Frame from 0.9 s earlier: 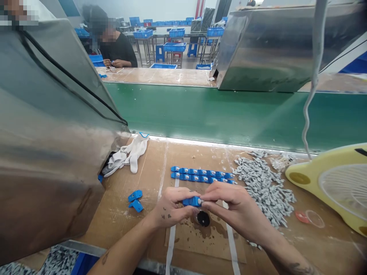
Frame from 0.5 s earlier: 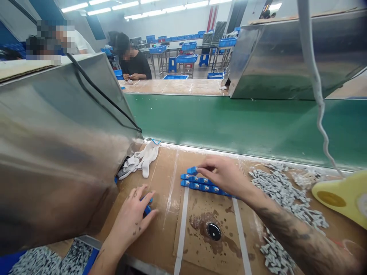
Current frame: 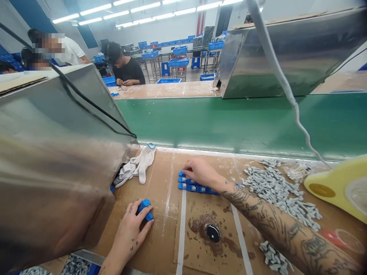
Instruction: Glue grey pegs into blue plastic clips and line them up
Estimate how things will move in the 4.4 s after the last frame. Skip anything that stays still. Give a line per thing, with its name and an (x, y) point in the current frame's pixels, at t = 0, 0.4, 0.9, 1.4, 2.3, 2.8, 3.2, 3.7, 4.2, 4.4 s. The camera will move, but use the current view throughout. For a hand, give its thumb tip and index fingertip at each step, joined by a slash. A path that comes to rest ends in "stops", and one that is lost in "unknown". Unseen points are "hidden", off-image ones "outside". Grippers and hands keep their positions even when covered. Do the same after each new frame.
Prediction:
blue plastic clip: (144, 205) (145, 205) (146, 202) (189, 199) (190, 206) (193, 207) (197, 208) (195, 214) (196, 214) (192, 208)
small grey peg: hidden hidden hidden hidden (225, 237) (220, 237) (221, 223) (209, 217) (206, 216) (203, 209)
left hand: (149, 218)/(152, 208) (149, 217)/(151, 204) (149, 201)/(149, 197) (187, 200)/(186, 190) (200, 208)/(196, 207) (195, 203)/(198, 206) (198, 207)/(199, 219) (198, 216)/(195, 224) (199, 214)/(195, 224) (199, 213)/(201, 209)
right hand: (185, 171)/(184, 175) (186, 172)/(184, 176) (244, 172)/(244, 177) (248, 181)/(246, 185) (229, 238)/(226, 240) (226, 240)/(220, 240) (225, 224)/(222, 224) (211, 217)/(210, 219) (206, 217)/(205, 220) (203, 211)/(201, 212)

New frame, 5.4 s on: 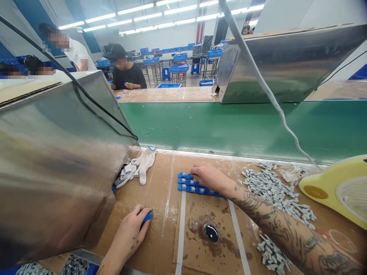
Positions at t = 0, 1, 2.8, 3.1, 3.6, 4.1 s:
blue plastic clip: (147, 218) (190, 199) (196, 213) (193, 218) (187, 212) (182, 207)
left hand: (147, 218)/(154, 211) (196, 202)/(199, 195) (198, 217)/(198, 227) (206, 228)/(201, 232) unknown
right hand: (195, 174)/(195, 180) (250, 189)/(251, 195) (211, 211)/(208, 212) unknown

